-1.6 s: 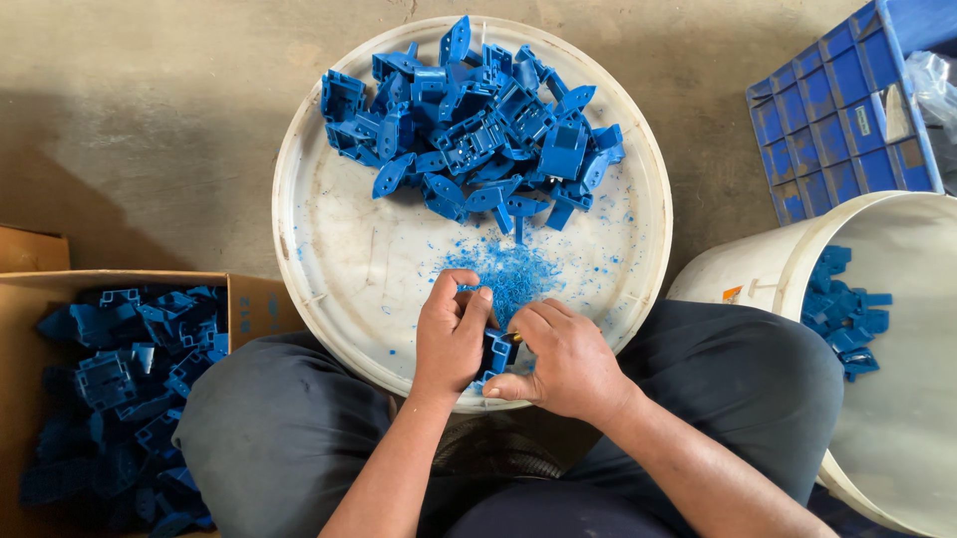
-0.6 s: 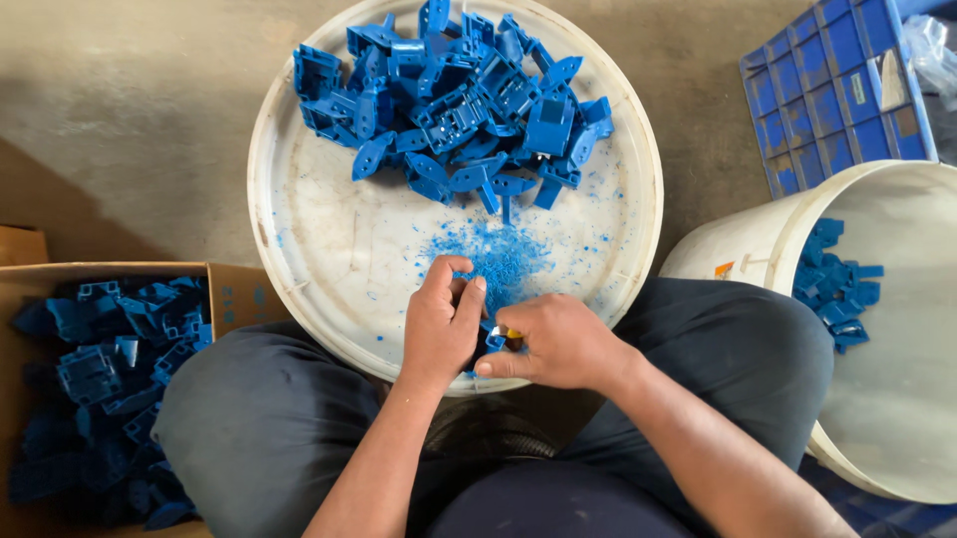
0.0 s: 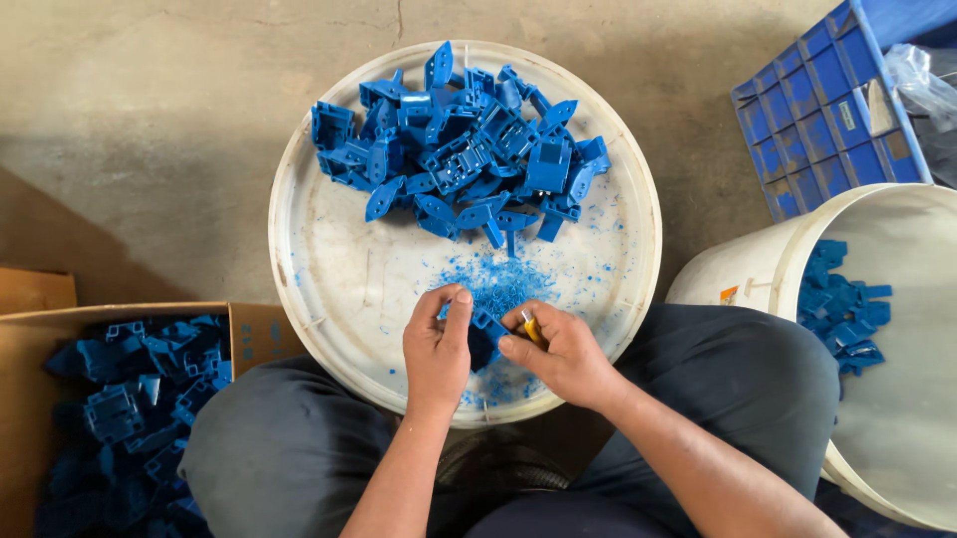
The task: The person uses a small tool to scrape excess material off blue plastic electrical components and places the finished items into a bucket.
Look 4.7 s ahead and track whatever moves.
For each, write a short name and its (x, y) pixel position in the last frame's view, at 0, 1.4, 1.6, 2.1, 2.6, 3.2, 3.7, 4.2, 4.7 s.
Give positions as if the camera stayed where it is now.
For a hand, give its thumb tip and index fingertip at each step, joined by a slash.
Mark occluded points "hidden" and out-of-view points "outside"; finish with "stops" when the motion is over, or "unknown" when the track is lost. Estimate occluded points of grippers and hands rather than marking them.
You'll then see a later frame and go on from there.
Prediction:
small yellow-handled scraping knife: (531, 327) (517, 334) (517, 342) (518, 347) (516, 329) (515, 344) (520, 332) stops
left hand: (463, 293)/(468, 299) (473, 301)/(487, 325) (475, 300)/(490, 328) (450, 298)/(471, 328) (460, 300)/(473, 331) (463, 302)/(476, 331) (447, 299)/(473, 321) (484, 315)/(472, 313) (485, 314)/(474, 312)
right hand: (500, 348)/(506, 328) (482, 369)/(525, 339) (481, 369)/(524, 343) (487, 364)/(520, 358) (484, 360)/(520, 331) (489, 359)/(523, 349) (484, 359)/(514, 337) (481, 352)/(521, 342) (484, 349)/(527, 352)

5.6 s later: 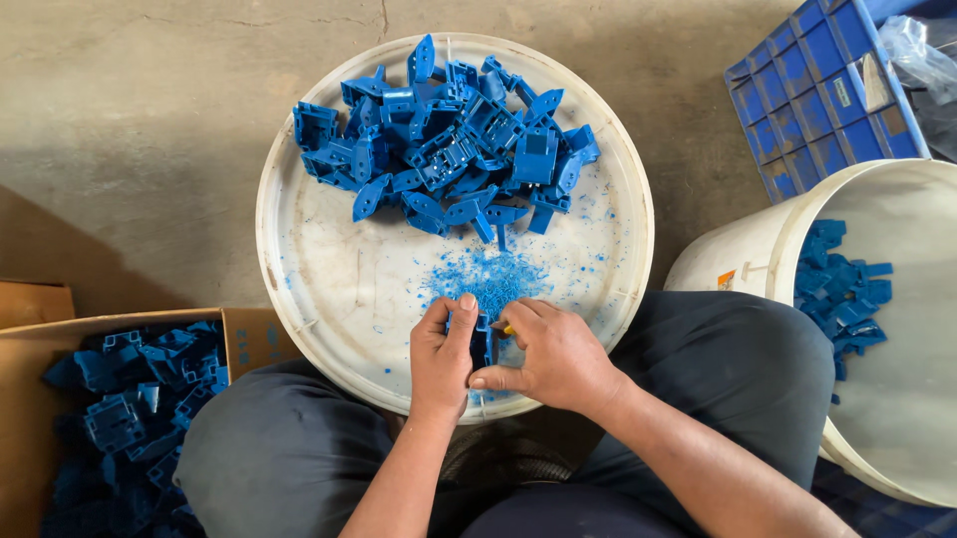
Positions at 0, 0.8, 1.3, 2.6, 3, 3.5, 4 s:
blue plastic electrical component: (480, 341) (485, 345) (482, 341) (482, 340) (480, 337) (458, 321) (466, 322)
small yellow-handled scraping knife: (508, 329) (509, 339) (510, 342) (507, 346) (503, 356) (512, 332) (510, 337)
left hand: (468, 299)/(476, 326) (473, 297)/(476, 329) (469, 294)/(472, 327) (470, 293)/(473, 325) (460, 287)/(465, 324) (418, 298)/(424, 300) (429, 301)/(434, 296)
right hand: (475, 394)/(513, 334) (474, 395)/(515, 342) (475, 389)/(516, 348) (470, 391)/(512, 351) (469, 384)/(511, 357) (475, 361)/(511, 343) (477, 350)/(513, 349)

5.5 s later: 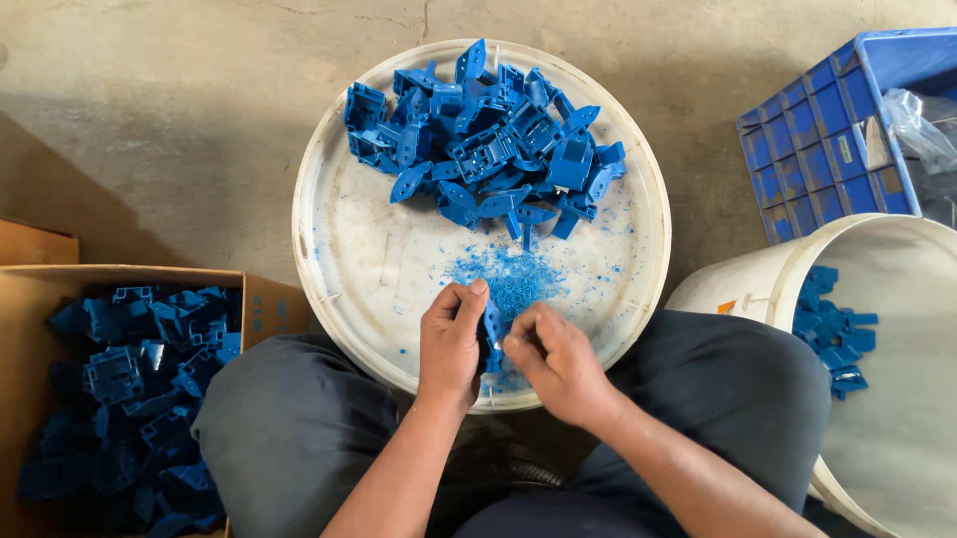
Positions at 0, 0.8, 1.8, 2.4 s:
small yellow-handled scraping knife: hidden (519, 328) (521, 330) (529, 347)
right hand: (510, 341)/(521, 340) (485, 354)/(514, 326) (488, 373)/(513, 326) (491, 380)/(534, 359)

